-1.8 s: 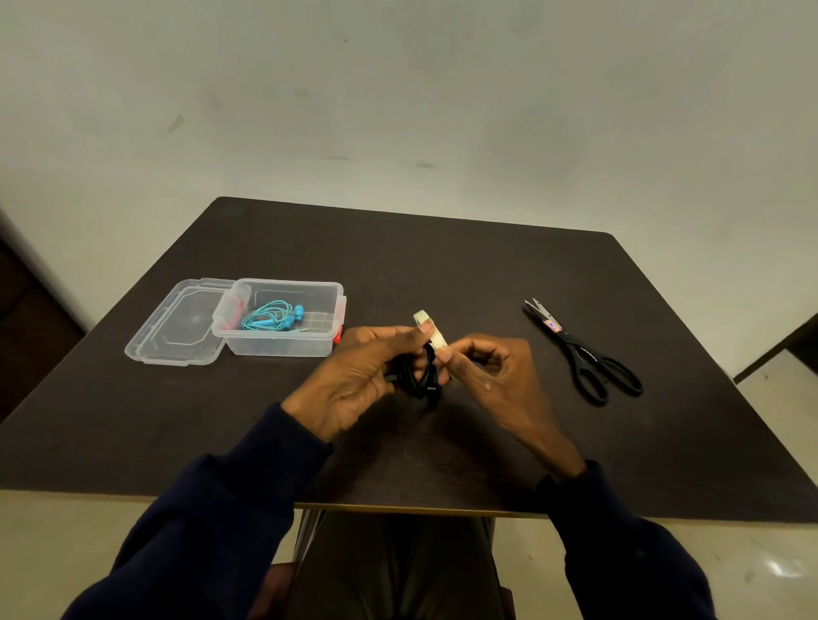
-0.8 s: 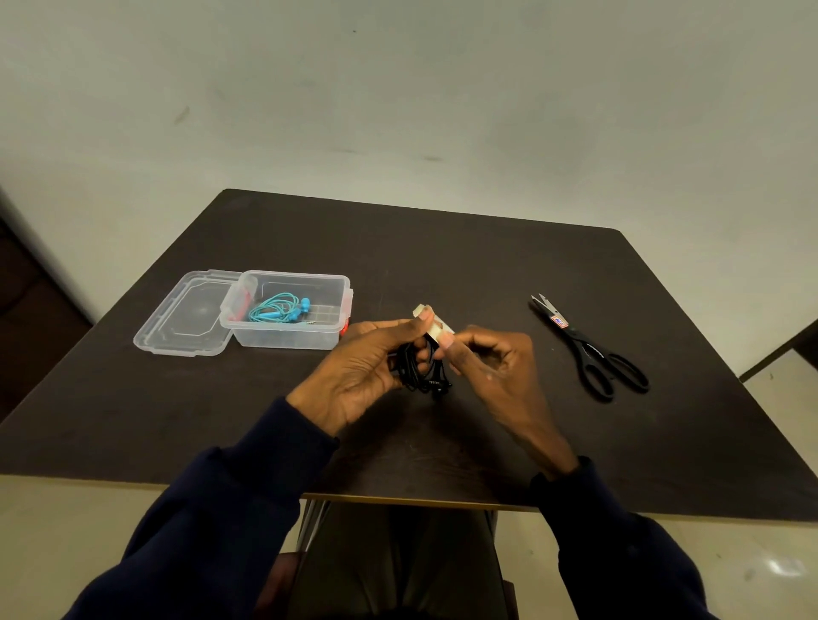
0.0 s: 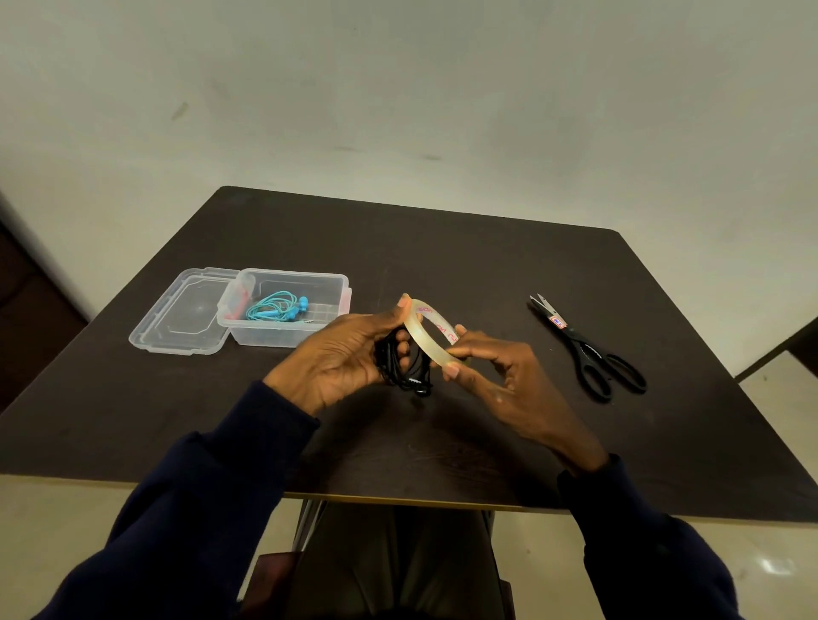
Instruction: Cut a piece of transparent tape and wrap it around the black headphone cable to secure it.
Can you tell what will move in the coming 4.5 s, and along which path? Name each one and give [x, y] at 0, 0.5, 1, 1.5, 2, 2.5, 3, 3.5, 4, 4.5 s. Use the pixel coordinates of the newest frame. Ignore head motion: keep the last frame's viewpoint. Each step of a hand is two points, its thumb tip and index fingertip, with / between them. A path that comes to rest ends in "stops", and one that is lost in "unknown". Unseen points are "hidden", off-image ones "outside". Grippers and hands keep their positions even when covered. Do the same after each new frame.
roll of transparent tape: [432, 332] [425, 333] [425, 341] [422, 343] [422, 346] [419, 353] [416, 349] stops
coiled black headphone cable: [404, 363] [414, 375] [402, 369] [399, 371] [403, 378] [400, 383] stops
left hand: [414, 306]/[423, 326] [424, 326]/[436, 339] [408, 314]/[417, 334] [407, 316]/[420, 335] [411, 322]/[419, 341] [404, 324]/[416, 344] [399, 317]/[415, 340] [402, 321]/[413, 340] [400, 327]/[410, 340] [395, 319]/[408, 337]
right hand: [446, 365]/[432, 354] [435, 343]/[423, 346] [441, 362]/[424, 352] [434, 355]/[421, 348] [431, 358]/[420, 366] [435, 373]/[413, 360] [432, 370]/[423, 363] [434, 371]/[426, 375] [422, 353]/[425, 385] [428, 370]/[409, 368]

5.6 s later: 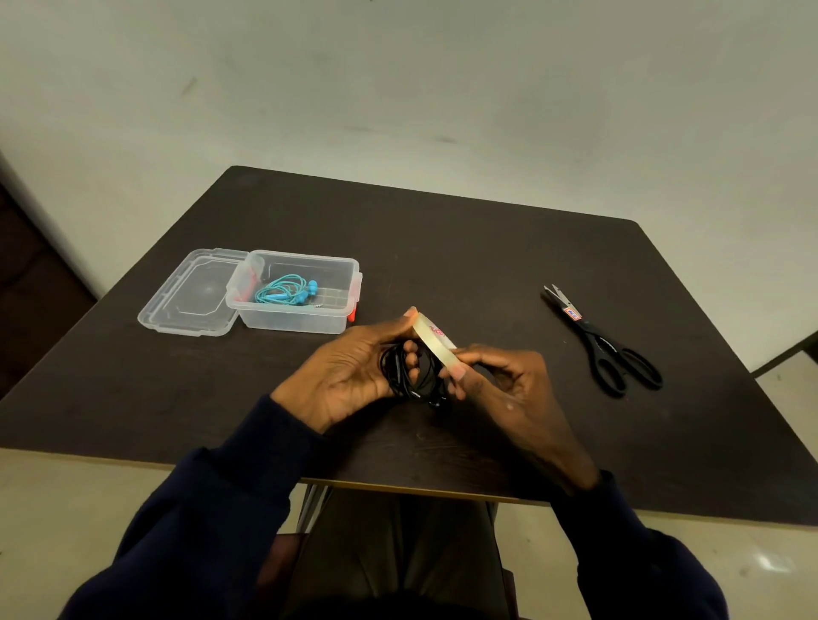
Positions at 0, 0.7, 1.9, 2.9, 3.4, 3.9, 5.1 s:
coiled black headphone cable: [413, 373] [413, 374] [416, 374] [418, 374] [413, 378] [422, 380] [392, 370]
left hand: [424, 318]/[434, 332] [422, 323]/[433, 339] [416, 324]/[427, 333] [414, 329]/[425, 334] [409, 331]/[422, 340] [417, 333]/[425, 343] [404, 334]/[397, 317]
right hand: [454, 363]/[443, 370] [450, 362]/[439, 380] [465, 358]/[448, 376] [467, 359]/[447, 378] [456, 358]/[440, 376] [465, 360]/[453, 378] [435, 365]/[438, 337]

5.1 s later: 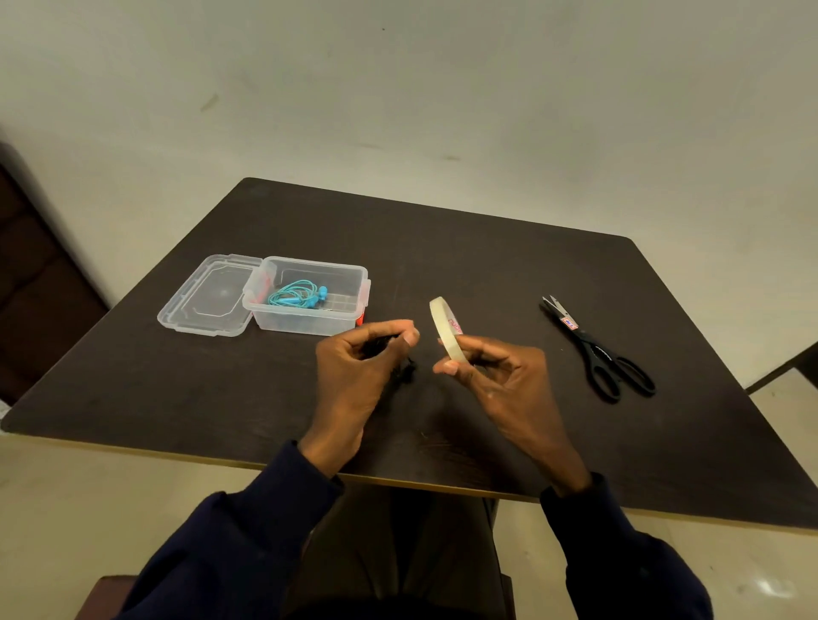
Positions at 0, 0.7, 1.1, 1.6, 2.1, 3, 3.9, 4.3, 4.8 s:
coiled black headphone cable: [400, 368] [389, 346] [398, 350] [389, 346] [398, 349] [417, 367] [419, 367] [417, 365] [430, 370]
left hand: [412, 335]/[405, 319] [426, 334]/[419, 314] [425, 341]/[415, 325] [418, 333]/[414, 320] [428, 347]/[422, 324] [421, 323]/[428, 329] [421, 328]/[425, 331] [418, 326]/[421, 329] [434, 336]/[434, 336]
right hand: [441, 364]/[445, 337] [426, 371]/[431, 331] [428, 370]/[431, 333] [427, 371]/[438, 332] [425, 369]/[429, 336] [458, 347]/[439, 370] [466, 371]/[437, 377] [452, 342]/[432, 362] [462, 355]/[461, 376]

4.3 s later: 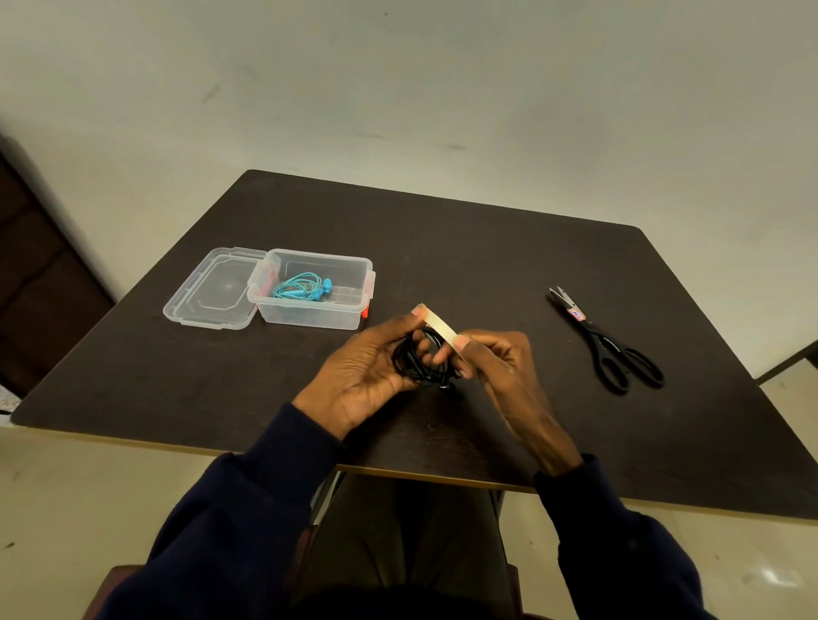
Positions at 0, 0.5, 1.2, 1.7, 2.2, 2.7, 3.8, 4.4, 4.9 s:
roll of transparent tape: [442, 330] [450, 330] [444, 324] [449, 327] [447, 334] [476, 350] [479, 340] [454, 337] [438, 329]
coiled black headphone cable: [423, 358] [436, 363] [405, 349] [397, 340] [390, 337] [418, 337] [421, 316] [421, 293] [409, 280]
left hand: [423, 320]/[427, 322] [440, 329]/[440, 329] [426, 337]/[416, 313] [428, 328]/[420, 310] [416, 324]/[415, 319] [425, 300]/[431, 306] [428, 278]/[430, 288] [436, 259]/[440, 270] [431, 243]/[431, 256]
right hand: [458, 335]/[438, 355] [469, 349]/[467, 369] [454, 348]/[449, 323] [441, 357]/[440, 329] [432, 353]/[440, 324] [449, 342]/[459, 322] [461, 339]/[462, 315] [531, 328]/[537, 313] [601, 375]/[623, 373]

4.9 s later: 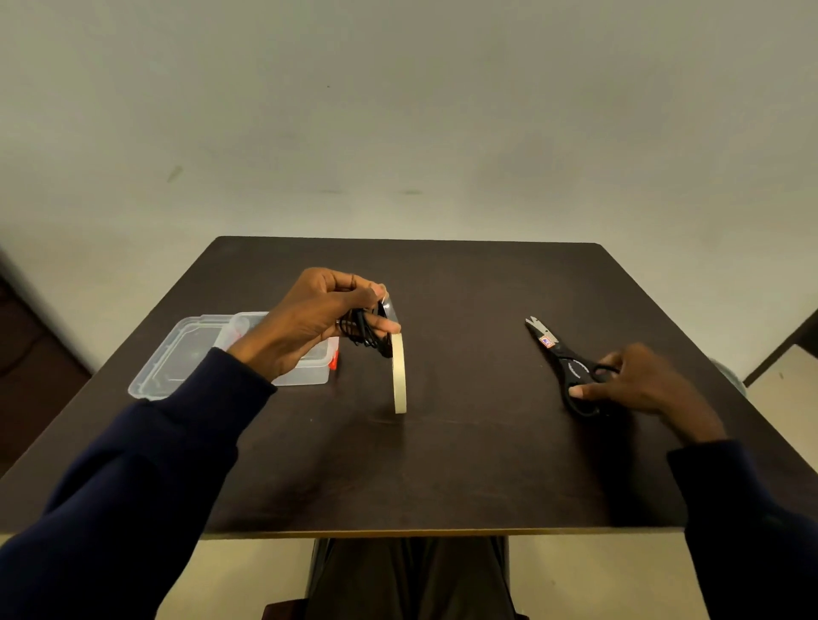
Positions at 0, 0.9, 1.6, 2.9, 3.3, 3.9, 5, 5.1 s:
roll of transparent tape: [399, 373] [381, 372] [381, 372] [383, 379] [379, 383] [473, 352] [510, 352] [510, 352]
coiled black headphone cable: [364, 329] [349, 328] [352, 327] [354, 327] [356, 323] [343, 325] [372, 342] [370, 344]
black-handled scissors: [566, 359] [477, 366] [487, 376] [459, 349] [463, 351] [557, 344] [523, 353] [520, 353]
small piece of transparent tape: hidden hidden hidden hidden hidden [365, 303] [392, 322] [390, 323]
left hand: [380, 291]/[384, 302] [365, 293]/[370, 302] [368, 295]/[373, 303] [374, 294]/[379, 301] [372, 289]/[378, 296] [357, 289]/[363, 296] [383, 311]/[388, 312] [379, 313]/[386, 312]
right hand: [575, 395]/[597, 390] [530, 374]/[478, 390] [511, 422]/[500, 366] [498, 368]/[467, 334] [499, 370]/[472, 336] [581, 374]/[566, 336] [511, 378]/[546, 367] [506, 381]/[545, 369]

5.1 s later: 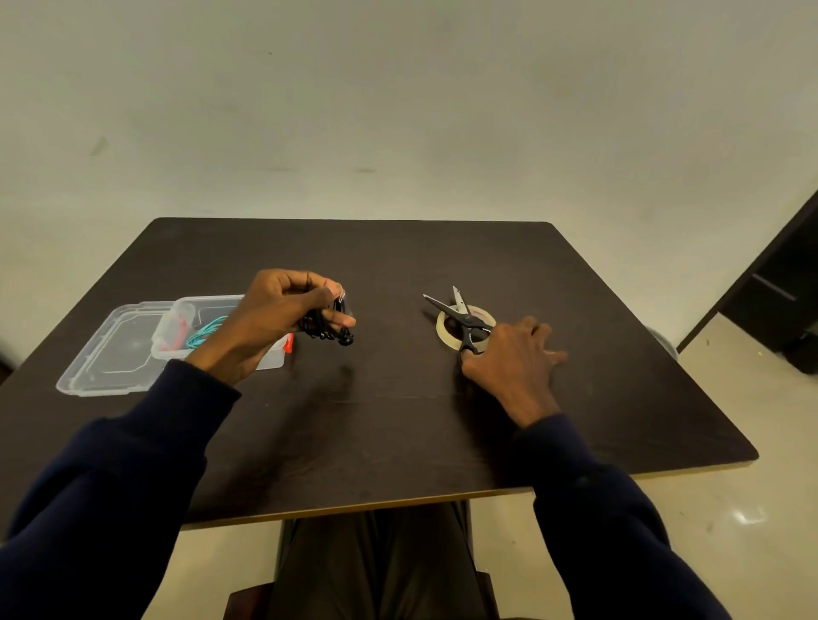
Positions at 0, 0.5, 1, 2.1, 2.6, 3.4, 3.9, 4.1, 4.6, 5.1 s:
roll of transparent tape: [465, 329] [453, 322] [528, 319] [531, 328] stops
coiled black headphone cable: [325, 325] [321, 332] [323, 335] [346, 346] [351, 353] [364, 355] stops
black-handled scissors: [476, 329] [468, 325] [544, 320] [539, 331] stops
small piece of transparent tape: [344, 303] [343, 310] [344, 313] [359, 313] [375, 310] [366, 325] [371, 324] stops
left hand: [332, 292]/[340, 292] [331, 300]/[337, 298] [332, 303]/[340, 301] [344, 306]/[364, 316] [350, 334]/[366, 314] [367, 342]/[366, 311] [378, 346]/[373, 312] [378, 347]/[375, 314] [370, 347]/[376, 326] [364, 338]/[370, 326]
right hand: [462, 356]/[500, 343] [435, 331]/[483, 308] [509, 321]/[550, 327] [372, 317]/[368, 319] [381, 320]/[378, 316] [370, 326]/[365, 328] [376, 326]/[371, 327] stops

